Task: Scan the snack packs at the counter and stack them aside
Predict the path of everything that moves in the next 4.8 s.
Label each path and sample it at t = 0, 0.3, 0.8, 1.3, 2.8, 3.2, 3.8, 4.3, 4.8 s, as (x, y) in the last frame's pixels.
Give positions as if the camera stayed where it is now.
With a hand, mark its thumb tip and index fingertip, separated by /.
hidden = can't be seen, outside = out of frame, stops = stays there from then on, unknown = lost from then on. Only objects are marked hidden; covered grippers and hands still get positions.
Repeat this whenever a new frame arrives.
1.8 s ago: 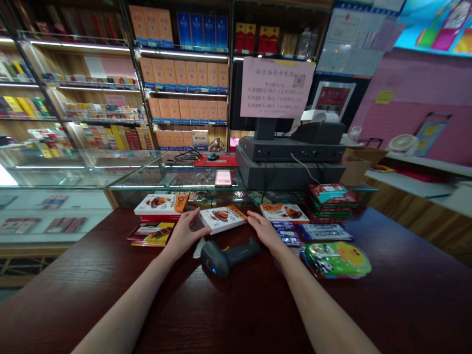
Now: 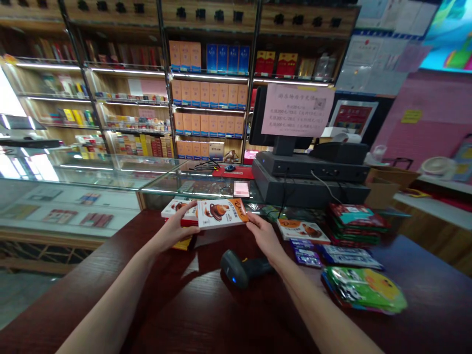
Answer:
white and orange Dove chocolate box: (221, 212) (202, 206) (183, 200) (181, 203) (182, 207) stops
left hand: (199, 227)/(197, 202) (178, 220)/(178, 202) (162, 208)/(158, 196) (159, 210)/(162, 200) stops
right hand: (246, 222)/(243, 211) (223, 225)/(219, 213) (201, 225)/(198, 219) (195, 225)/(192, 223) (194, 227)/(190, 222) (196, 226)/(191, 221) (196, 226)/(191, 219) (194, 228)/(189, 220) (194, 230)/(189, 222)

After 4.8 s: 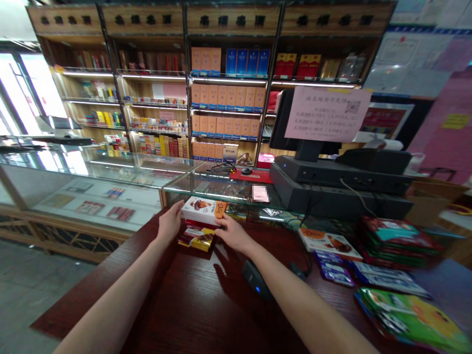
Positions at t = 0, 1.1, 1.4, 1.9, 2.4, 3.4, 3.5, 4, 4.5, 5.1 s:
white and orange Dove chocolate box: (330, 244) (330, 244) (330, 244) (330, 244) (331, 241) (329, 241) (328, 241) (328, 242) (329, 242) (297, 241)
left hand: (180, 211)/(183, 201) (202, 204)/(209, 195) (230, 205)/(238, 197) (266, 219)/(275, 213) (284, 237)/(293, 224) (301, 249)/(308, 243) (302, 250)/(308, 243) (303, 250)/(307, 230) (302, 247)/(309, 227) (268, 246)/(284, 236)
right hand: (216, 232)/(210, 223) (253, 233)/(245, 221) (275, 238)/(266, 225) (301, 240)/(294, 228) (316, 247)/(310, 235) (317, 249)/(308, 241) (317, 249)/(308, 241) (315, 250)/(307, 239) (315, 243)/(309, 234) (292, 248)/(280, 234)

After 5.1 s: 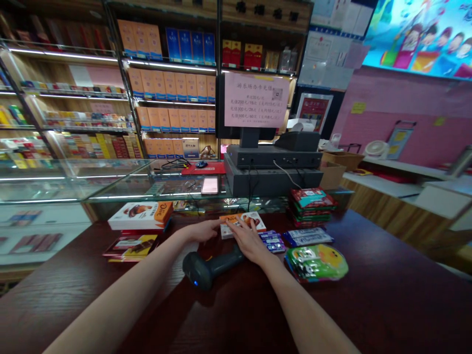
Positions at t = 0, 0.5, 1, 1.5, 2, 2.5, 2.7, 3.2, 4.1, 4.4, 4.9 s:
white and orange Dove chocolate box: (243, 224) (229, 224) (219, 225) (215, 225) (216, 225) (213, 223) (215, 221) (213, 214) (211, 216) (210, 222) (202, 228)
left hand: (213, 237)/(230, 223) (207, 240)/(214, 227) (192, 246)/(202, 229) (186, 246)/(194, 225) (188, 237)/(188, 215) (185, 236)/(187, 218) (184, 235)/(188, 219) (181, 233)/(189, 224) (181, 234)/(185, 218) (182, 234)/(188, 226) (178, 233)/(186, 227)
right hand: (235, 233)/(226, 222) (240, 229)/(236, 215) (239, 235)/(237, 218) (238, 234)/(234, 216) (237, 235)/(234, 218) (237, 232)/(232, 215) (238, 228)/(234, 212) (240, 228)/(233, 216) (237, 231)/(231, 217) (233, 233)/(227, 221) (233, 231)/(227, 221)

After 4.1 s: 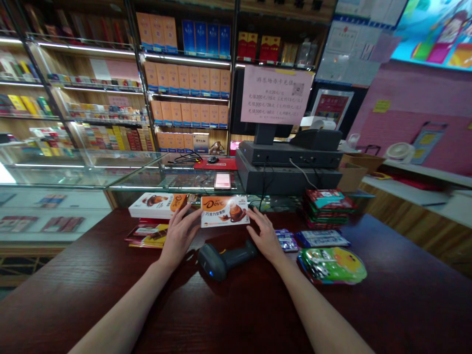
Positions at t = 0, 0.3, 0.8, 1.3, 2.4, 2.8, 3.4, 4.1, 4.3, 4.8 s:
white and orange Dove chocolate box: (225, 210) (224, 217) (217, 221) (193, 214) (193, 213) (192, 213) (192, 213) (193, 214) (193, 214) (216, 225)
black handheld barcode scanner: (224, 261) (224, 261) (224, 261) (224, 261) (229, 248) (235, 239) (236, 242) (228, 260) stops
left hand: (197, 225)/(201, 211) (198, 225)/(204, 218) (194, 224)/(202, 219) (194, 223)/(199, 216) (184, 223)/(199, 209) (186, 221)/(193, 205) (187, 221)/(193, 206) (187, 222)/(197, 212) (188, 222)/(197, 214) (192, 225)/(201, 221)
right hand: (250, 227)/(245, 213) (247, 228)/(240, 216) (246, 227)/(240, 217) (243, 231)/(236, 220) (234, 261)/(227, 239) (241, 254)/(235, 235) (242, 256)/(236, 237) (233, 274)/(224, 250) (233, 276)/(225, 249) (243, 234)/(239, 223)

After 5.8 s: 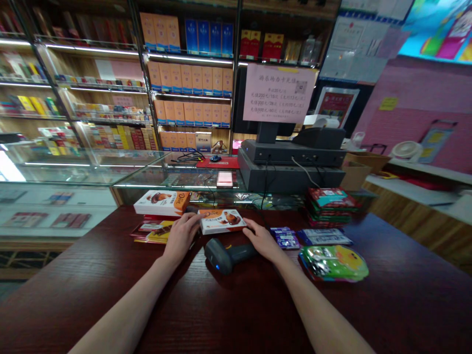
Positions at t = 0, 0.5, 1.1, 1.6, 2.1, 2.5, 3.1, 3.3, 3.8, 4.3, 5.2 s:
white and orange Dove chocolate box: (222, 220) (224, 217) (224, 207) (219, 202) (202, 192) (176, 191) (161, 194) stops
left hand: (199, 224)/(204, 215) (200, 223)/(203, 212) (199, 222)/(205, 210) (193, 218)/(200, 206) (174, 208)/(183, 196) (146, 204)/(155, 194) (129, 203)/(140, 195) (131, 203)/(141, 195) (132, 204)/(142, 196) (132, 203)/(142, 196) (132, 203)/(140, 191)
right hand: (244, 229)/(240, 218) (244, 230)/(241, 218) (245, 230)/(239, 216) (240, 233)/(235, 212) (221, 222)/(220, 202) (194, 218)/(194, 198) (174, 217)/(174, 200) (173, 217)/(174, 200) (173, 219)/(171, 201) (172, 220)/(171, 203) (177, 220)/(175, 203)

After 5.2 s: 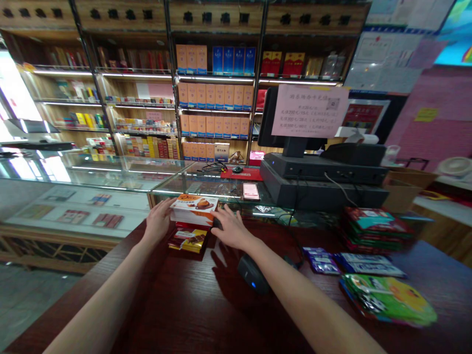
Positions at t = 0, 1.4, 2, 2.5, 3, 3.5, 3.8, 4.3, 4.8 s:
left hand: (169, 209)/(176, 199) (198, 233)/(203, 229) (178, 234)/(179, 228) (175, 235)/(174, 230) (174, 236)/(175, 231) (169, 235)/(172, 234) (170, 234)/(173, 236) (170, 231)/(171, 230) (170, 231)/(169, 228)
right hand: (212, 230)/(209, 213) (230, 248)/(224, 239) (203, 261)/(206, 249) (194, 256)/(207, 232) (196, 251)/(206, 232) (193, 258)/(204, 239) (190, 259)/(206, 237) (186, 253)/(204, 232) (187, 251)/(204, 229)

